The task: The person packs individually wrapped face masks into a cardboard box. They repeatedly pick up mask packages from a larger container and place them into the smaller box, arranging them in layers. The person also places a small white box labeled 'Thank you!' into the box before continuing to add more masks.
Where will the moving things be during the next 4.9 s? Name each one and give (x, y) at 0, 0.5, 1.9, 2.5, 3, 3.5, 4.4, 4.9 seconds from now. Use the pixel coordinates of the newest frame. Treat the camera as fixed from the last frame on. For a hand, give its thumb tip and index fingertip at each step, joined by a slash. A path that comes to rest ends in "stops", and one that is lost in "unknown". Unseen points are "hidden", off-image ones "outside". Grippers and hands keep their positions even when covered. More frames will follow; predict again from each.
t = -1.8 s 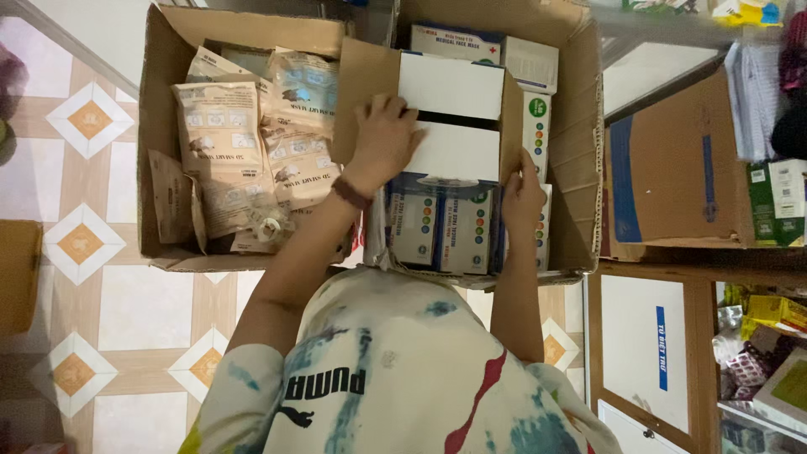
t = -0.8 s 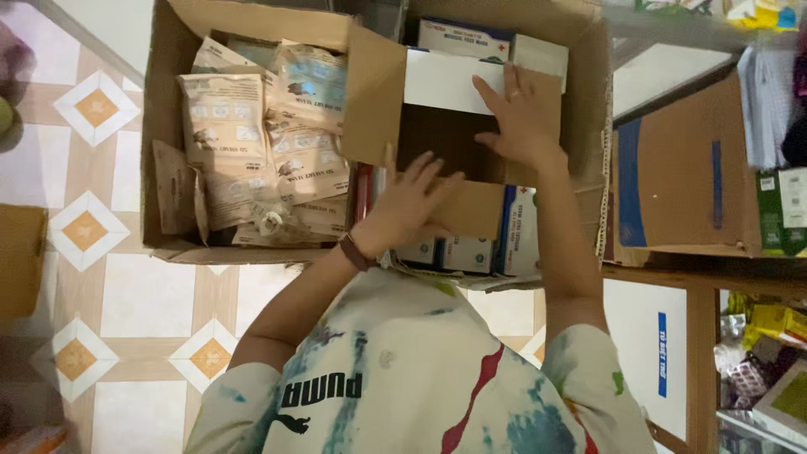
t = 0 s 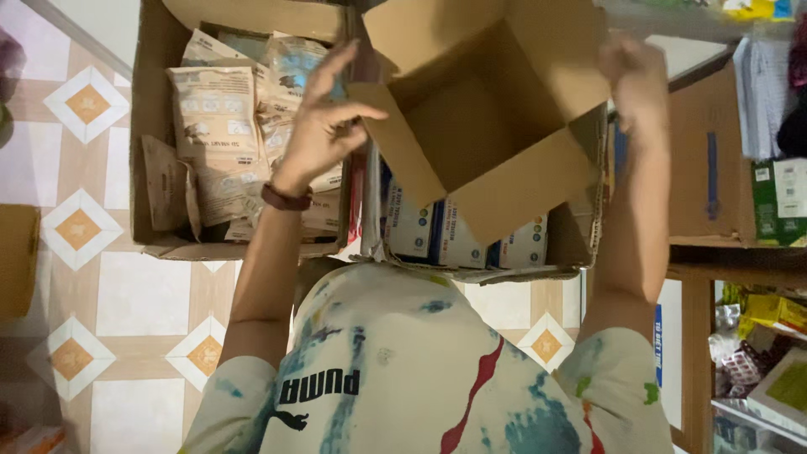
small cardboard box with flaps: (479, 111) (453, 125) (426, 113) stops
small crumpled white plastic bundle: (263, 215) (263, 215) (263, 215) (263, 215) (263, 215) (263, 215) (268, 211) (190, 132)
bunch of beige mask packets: (216, 117) (216, 117) (216, 117) (221, 66) hidden hidden (150, 124) (150, 124)
left hand: (368, 124)/(378, 121) (337, 82)/(353, 75) (292, 107)/(291, 101) (181, 54)/(200, 35) unknown
right hand: (607, 61)/(602, 58) (545, 161)/(563, 146) (385, 192)/(387, 165) (387, 190)/(387, 163) (388, 179)/(391, 156) (376, 174)/(378, 150) (373, 154)/(372, 139) (394, 172)/(392, 158)

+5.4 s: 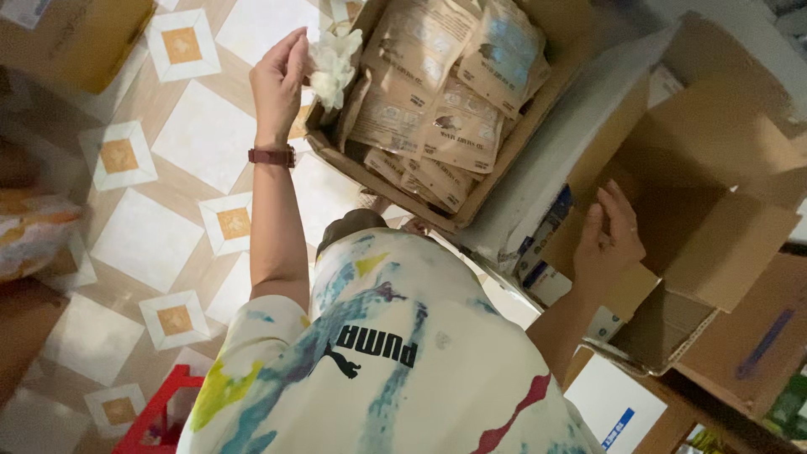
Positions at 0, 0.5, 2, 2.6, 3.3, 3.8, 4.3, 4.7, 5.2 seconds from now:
small crumpled white plastic bundle: (333, 66) (417, 119) (319, 81) (327, 86) (494, 193) (637, 359) (637, 390) (626, 384) (631, 383)
left hand: (303, 44)/(306, 31) (393, 105)/(392, 85) (312, 66)/(282, 61) (316, 67)/(288, 62) (473, 176)/(460, 166) (582, 348)/(592, 333) (627, 366)/(639, 357) (626, 362)/(637, 349) (630, 363)/(646, 348)
right hand: (598, 203)/(601, 191) (593, 194)/(598, 181) (585, 192)/(588, 180) (586, 191)/(590, 181) (643, 213)/(648, 198) (718, 418)/(720, 406) outside outside outside

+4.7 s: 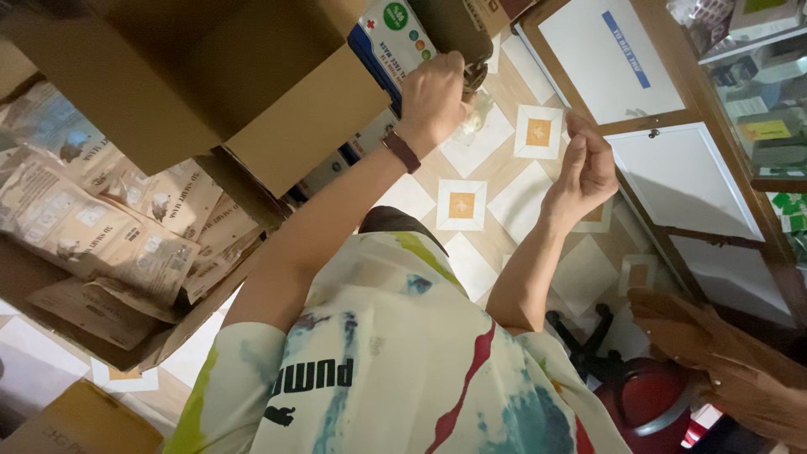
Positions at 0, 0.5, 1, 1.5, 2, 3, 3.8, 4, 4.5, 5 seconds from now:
small crumpled white plastic bundle: (474, 116) (473, 113) (472, 115) (455, 122) (442, 102) (315, 282) (306, 234) stops
bunch of beige mask packets: (66, 217) (66, 217) (66, 217) (66, 217) (66, 217) (66, 217) (66, 217) (65, 222) (59, 219) outside
left hand: (467, 89)/(455, 73) (468, 86)/(453, 64) (466, 101)/(452, 76) (453, 137)/(437, 62) (357, 242)/(368, 216) (284, 290)/(289, 278) (131, 179)/(106, 188) (140, 185)/(103, 196) (109, 207)/(95, 216) (35, 347)/(20, 316)
right hand: (581, 134)/(575, 124) (564, 132)/(560, 120) (542, 122)/(537, 112) (457, 117)/(444, 78) (450, 104)/(442, 88) (298, 282)/(304, 273) (213, 273)/(188, 259) (226, 274)/(208, 262) (196, 294)/(180, 280) (126, 275)/(113, 240)

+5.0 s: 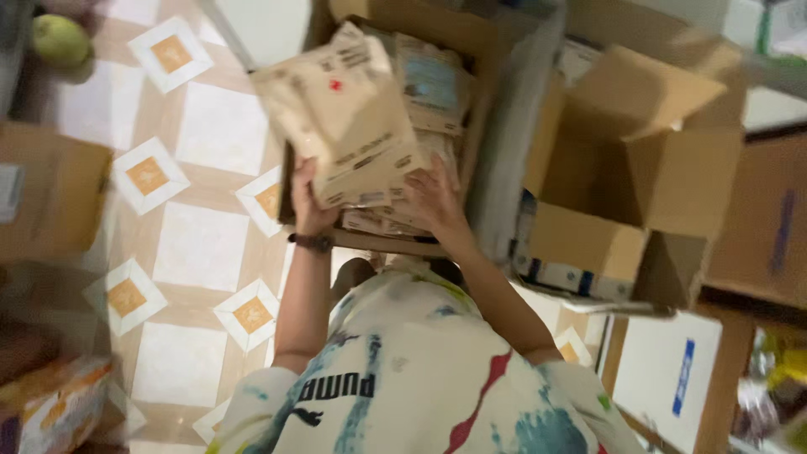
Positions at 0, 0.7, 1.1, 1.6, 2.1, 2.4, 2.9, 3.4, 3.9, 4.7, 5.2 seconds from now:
bunch of beige mask packets: (347, 120) (729, 162) (611, 157) (570, 164) (561, 165) (577, 165) stops
beige 5D Smart Mask packets: hidden (355, 158) (355, 158) (355, 158) (355, 158) (355, 158) (348, 155) (331, 138) (418, 123) (589, 156) (531, 190)
left hand: (310, 164)/(318, 139) (523, 208)/(535, 175) (524, 204)/(527, 159) (516, 205)/(519, 162) (508, 205)/(510, 163) (455, 175)/(438, 134) (399, 175)/(350, 140) (348, 165)/(331, 134) (381, 153)/(377, 121) (535, 168)/(545, 132) (498, 149)/(524, 138)
right hand: (411, 193)/(417, 166) (734, 195)/(747, 183) (637, 156)/(633, 150) (593, 164)/(597, 148) (564, 191)/(566, 175) (565, 183)/(571, 159) (543, 185)/(543, 175) (544, 186)/(544, 174) (572, 186)/(575, 169) (594, 217)/(598, 203) (567, 238)/(574, 221)

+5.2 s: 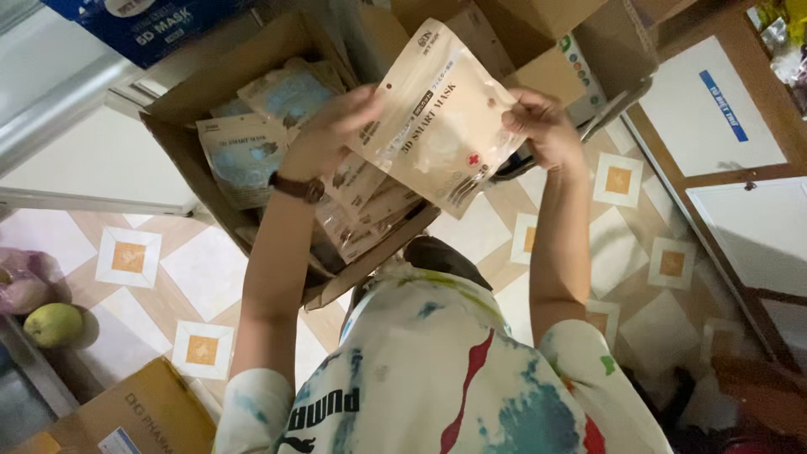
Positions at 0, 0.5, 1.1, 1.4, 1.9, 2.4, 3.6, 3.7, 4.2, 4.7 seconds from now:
small cardboard box with flaps: (492, 32) (492, 32) (492, 32) (492, 32) (492, 32) (473, 28) (434, 62) (434, 62) (431, 116) (355, 104)
beige 5D Smart Mask packets: (435, 117) (393, 83) (341, 128) (375, 157) (386, 174) (305, 78) (267, 65) (255, 53) (173, 43) (190, 44)
left hand: (378, 115)/(391, 86) (357, 119)/(362, 97) (303, 143)/(322, 131) (332, 167)/(349, 151) (343, 171)/(362, 161) (259, 87)/(279, 83) (222, 78)/(245, 74) (210, 73)/(235, 65) (134, 77)/(160, 65) (141, 64)/(170, 57)
right hand: (502, 119)/(497, 100) (490, 84)/(478, 71) (414, 208)/(410, 194) (429, 222)/(414, 197) (430, 225)/(428, 205) (512, 129)/(511, 142) (395, 78)/(396, 69) (388, 81)/(383, 72) (466, 136)/(463, 127) (409, 143)/(413, 123)

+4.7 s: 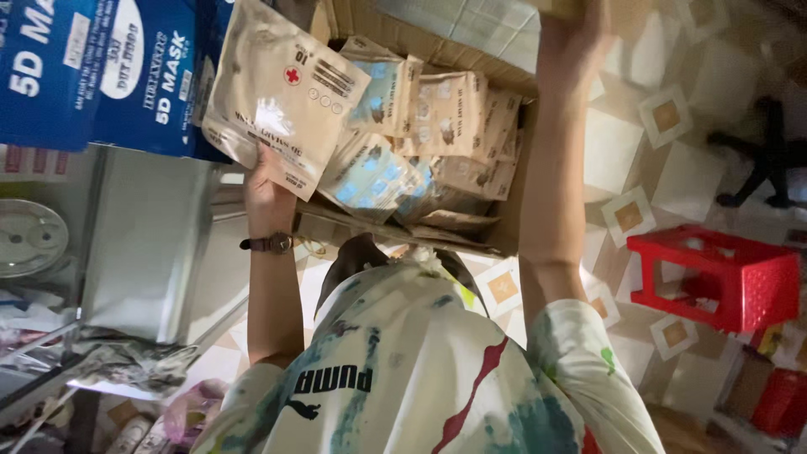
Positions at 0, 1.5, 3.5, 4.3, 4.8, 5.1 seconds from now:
small cardboard box with flaps: (561, 5) (374, 102) (398, 112) (394, 108) stops
small crumpled white plastic bundle: (422, 260) (422, 260) (417, 260) (408, 271) (571, 181) (545, 138)
beige 5D Smart Mask packets: (285, 96) (376, 88) (384, 108) stops
left hand: (258, 148)/(267, 126) (342, 78)/(341, 65) (328, 55)/(332, 47) (321, 71)/(343, 28) (324, 69)/(341, 24) (323, 71)/(341, 22)
right hand: (586, 18)/outside (463, 138)/(467, 135) (433, 270)/(429, 245) (410, 278)/(409, 262) (601, 174)/(590, 170) (577, 131)/(580, 137)

